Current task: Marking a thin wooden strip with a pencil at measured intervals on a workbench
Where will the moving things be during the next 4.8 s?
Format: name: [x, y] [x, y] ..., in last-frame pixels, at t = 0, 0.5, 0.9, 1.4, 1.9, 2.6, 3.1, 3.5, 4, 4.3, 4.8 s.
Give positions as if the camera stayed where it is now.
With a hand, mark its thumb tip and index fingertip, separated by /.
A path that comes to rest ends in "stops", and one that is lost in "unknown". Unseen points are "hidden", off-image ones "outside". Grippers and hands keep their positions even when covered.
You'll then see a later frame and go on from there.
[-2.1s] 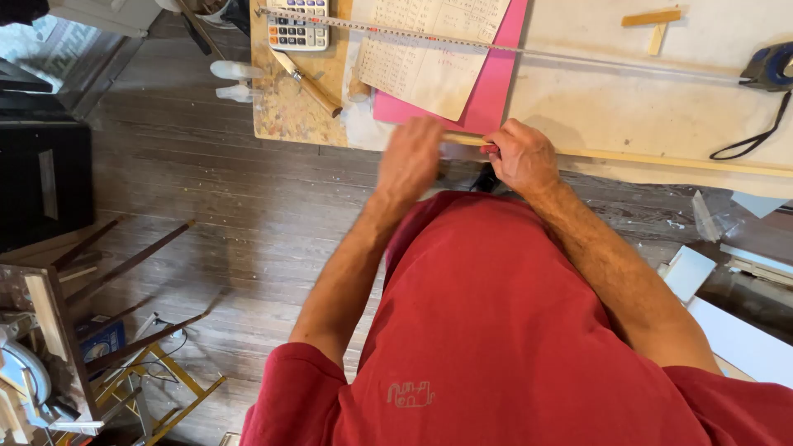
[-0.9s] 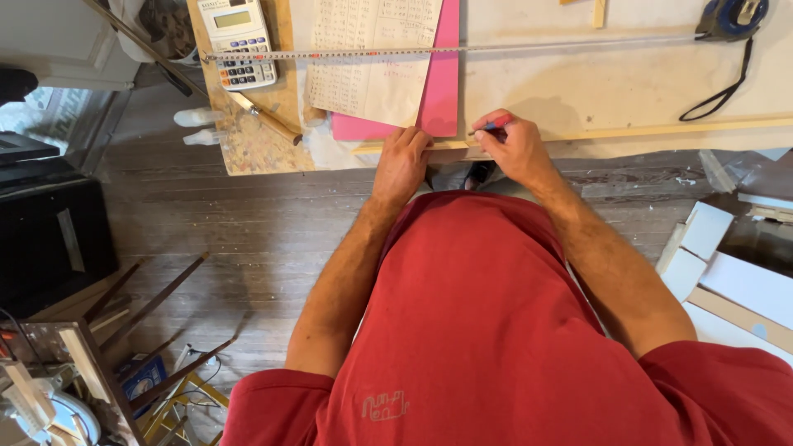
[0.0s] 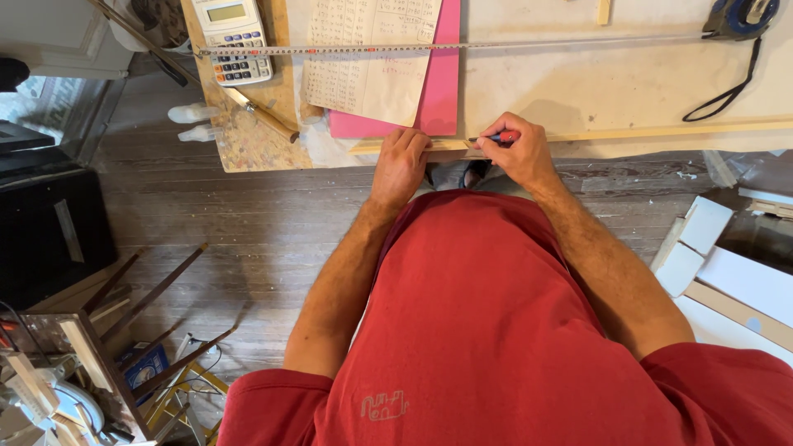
pencil with red grip: [497, 138] [491, 139] [490, 136] [471, 155] [588, 142] [593, 142] [596, 146] [596, 146] [610, 145] stops
short wooden template strip: [434, 145] [434, 145] [435, 144] [438, 146] [534, 139] [547, 139] [564, 142] stops
left hand: [430, 149]/[429, 147] [430, 146]/[429, 147] [431, 147]/[430, 147] [427, 146]/[427, 138] [425, 148]/[424, 140] [490, 156]/[494, 151] [543, 142]/[544, 145] stops
right hand: [477, 142]/[479, 136] [474, 142]/[477, 135] [475, 139]/[477, 133] [463, 148]/[468, 147] [585, 138]/[581, 135] [596, 139]/[588, 135] [597, 136]/[586, 137] [600, 141]/[589, 136] [602, 146]/[598, 136] [600, 146]/[596, 136] [608, 149]/[596, 138]

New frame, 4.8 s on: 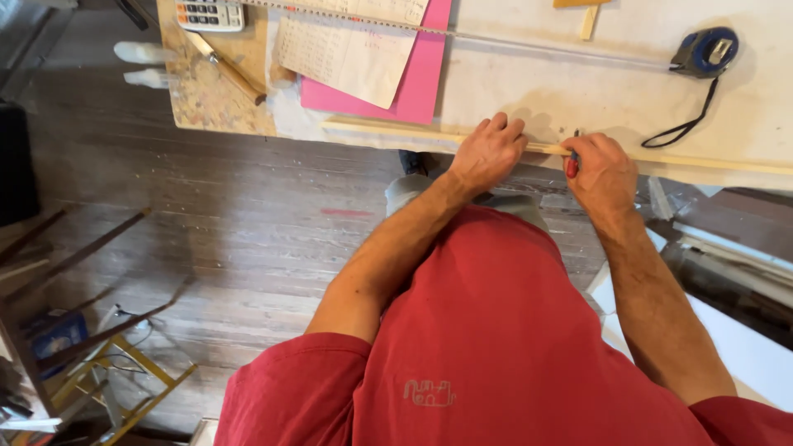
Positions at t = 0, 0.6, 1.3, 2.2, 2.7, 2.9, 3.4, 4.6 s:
long thin wooden strip: [548, 149] [533, 146] [581, 151] [579, 152] [594, 149] [658, 157] [597, 151] [658, 157]
pencil with red grip: [572, 157] [496, 92] [466, 115] [463, 108] [628, 127] [587, 147] [649, 145] [612, 155]
left hand: [518, 145]/[513, 148] [514, 147]/[519, 141] [515, 147]/[525, 137] [511, 147]/[526, 131] [517, 144]/[517, 145] stops
right hand: [572, 159]/[564, 146] [481, 104]/[485, 95] [455, 128]/[463, 120] [465, 116]/[473, 109] [610, 131]/[607, 118] [571, 156]/[575, 139] [645, 146]/[636, 137] [606, 151]/[606, 152]

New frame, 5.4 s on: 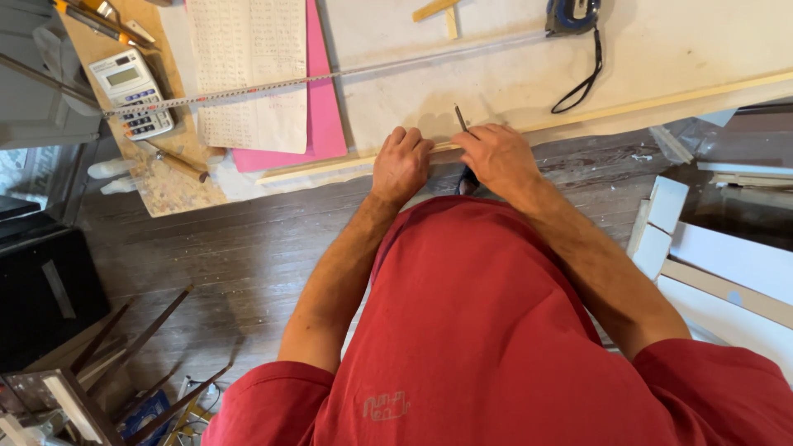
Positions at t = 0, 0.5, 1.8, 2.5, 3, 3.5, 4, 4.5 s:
long thin wooden strip: [539, 126] [539, 125] [497, 129] [520, 128] stops
pencil with red grip: [462, 121] [468, 119] [544, 95] [541, 97] [538, 99] [532, 100] [530, 100] [532, 90]
short wooden template strip: [441, 149] [443, 148] [493, 133] [518, 131] [517, 132] [512, 134] stops
left hand: [429, 148]/[429, 150] [421, 149]/[423, 151] [374, 155]/[378, 143] [500, 132]/[498, 135] stops
right hand: [461, 158]/[457, 141] [471, 145]/[471, 143] [540, 128]/[538, 124] [539, 131]/[534, 122] [537, 131]/[531, 123] [533, 132]/[525, 125] [533, 134]/[527, 126] [519, 126]/[510, 98]

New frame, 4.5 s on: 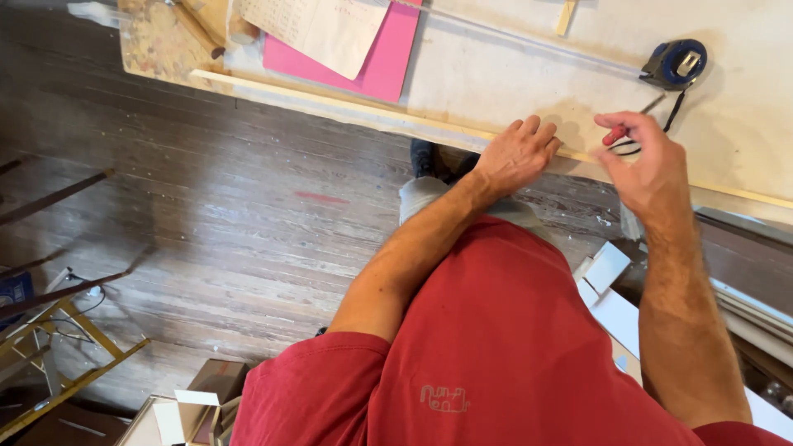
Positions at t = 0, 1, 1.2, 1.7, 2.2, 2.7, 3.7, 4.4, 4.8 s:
long thin wooden strip: [572, 155] [589, 163] [592, 163] [600, 165] [564, 152] [608, 161] [597, 159] [575, 154] [576, 152]
pencil with red grip: [629, 123] [497, 108] [496, 110] [490, 114] [571, 85] [671, 178] [631, 166] [607, 139] [610, 135]
left hand: [552, 148]/[548, 148] [537, 155]/[551, 142] [537, 155]/[550, 141] [535, 158]/[545, 146] [548, 151]/[547, 147] [544, 146]/[541, 149] [556, 145]/[550, 149] stops
right hand: [596, 152]/[603, 120] [484, 112]/[493, 100] [489, 111]/[488, 93] [485, 118]/[479, 95] [548, 91]/[558, 78] [659, 169]/[663, 168] [624, 159]/[632, 164] [588, 165]/[596, 162] [596, 159]/[597, 160]

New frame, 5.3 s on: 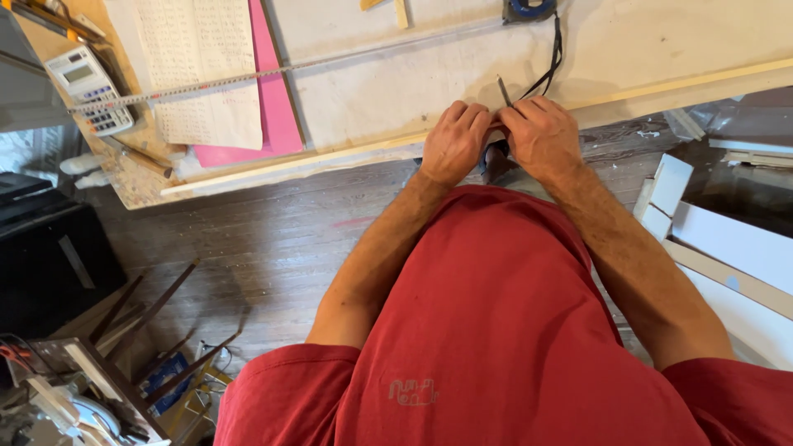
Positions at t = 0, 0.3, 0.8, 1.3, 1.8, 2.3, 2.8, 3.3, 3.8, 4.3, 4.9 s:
long thin wooden strip: [493, 120] [517, 114] [509, 121] [504, 123] [502, 121] [505, 117] [497, 122] [515, 116] [496, 124] stops
pencil with red grip: [504, 94] [579, 102] [549, 115] [539, 116] [533, 114] [531, 109] [503, 105] [672, 71] [680, 68] stops
short wooden template strip: [492, 125] hidden hidden hidden hidden hidden hidden [598, 102] [648, 99] [652, 99] [655, 98]
left hand: [487, 121]/[487, 124] [490, 126]/[491, 120] [493, 125]/[494, 119] [489, 125]/[491, 121] [493, 124]/[492, 122] [491, 122]/[491, 123] [482, 121]/[491, 102] [468, 128]/[485, 108] [626, 101]/[626, 104] [624, 99]/[628, 103] [632, 99]/[630, 105]
right hand: [512, 119]/[504, 116] [565, 102]/[562, 83] [538, 113]/[538, 110] [524, 112]/[529, 114] [521, 110]/[528, 111] [524, 107]/[524, 107] [503, 120]/[513, 126] [656, 94]/[654, 90] [677, 98]/[665, 89] [679, 95]/[671, 87] [681, 98]/[673, 86]

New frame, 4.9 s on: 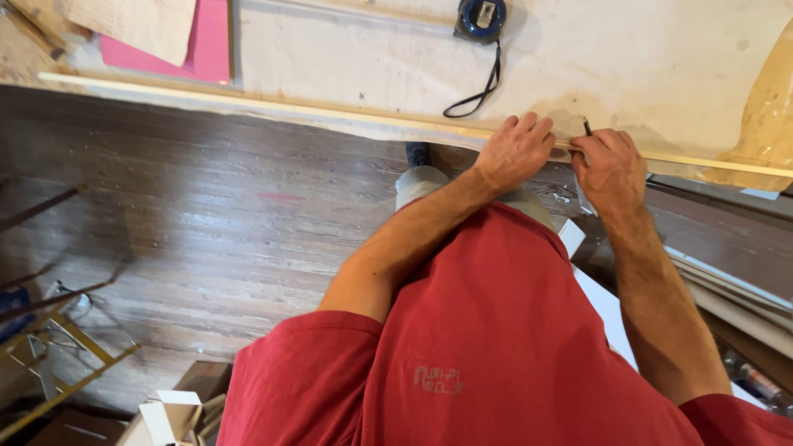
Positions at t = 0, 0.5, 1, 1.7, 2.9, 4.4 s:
long thin wooden strip: [428, 128] [429, 126] [409, 125] [414, 126] [460, 127] [562, 142]
pencil with red grip: [587, 128] [589, 126] [558, 109] [471, 107] [633, 113] [610, 145]
left hand: [543, 140]/[540, 145] [548, 138]/[543, 142] [540, 142]/[542, 144] [532, 142]/[545, 122] [538, 151]/[543, 141] [542, 132]/[548, 137]
right hand: [580, 154]/[576, 141] [577, 149]/[577, 141] [537, 109]/[530, 86] [459, 114]/[456, 100] [619, 107]/[621, 112] [597, 142]/[601, 146]

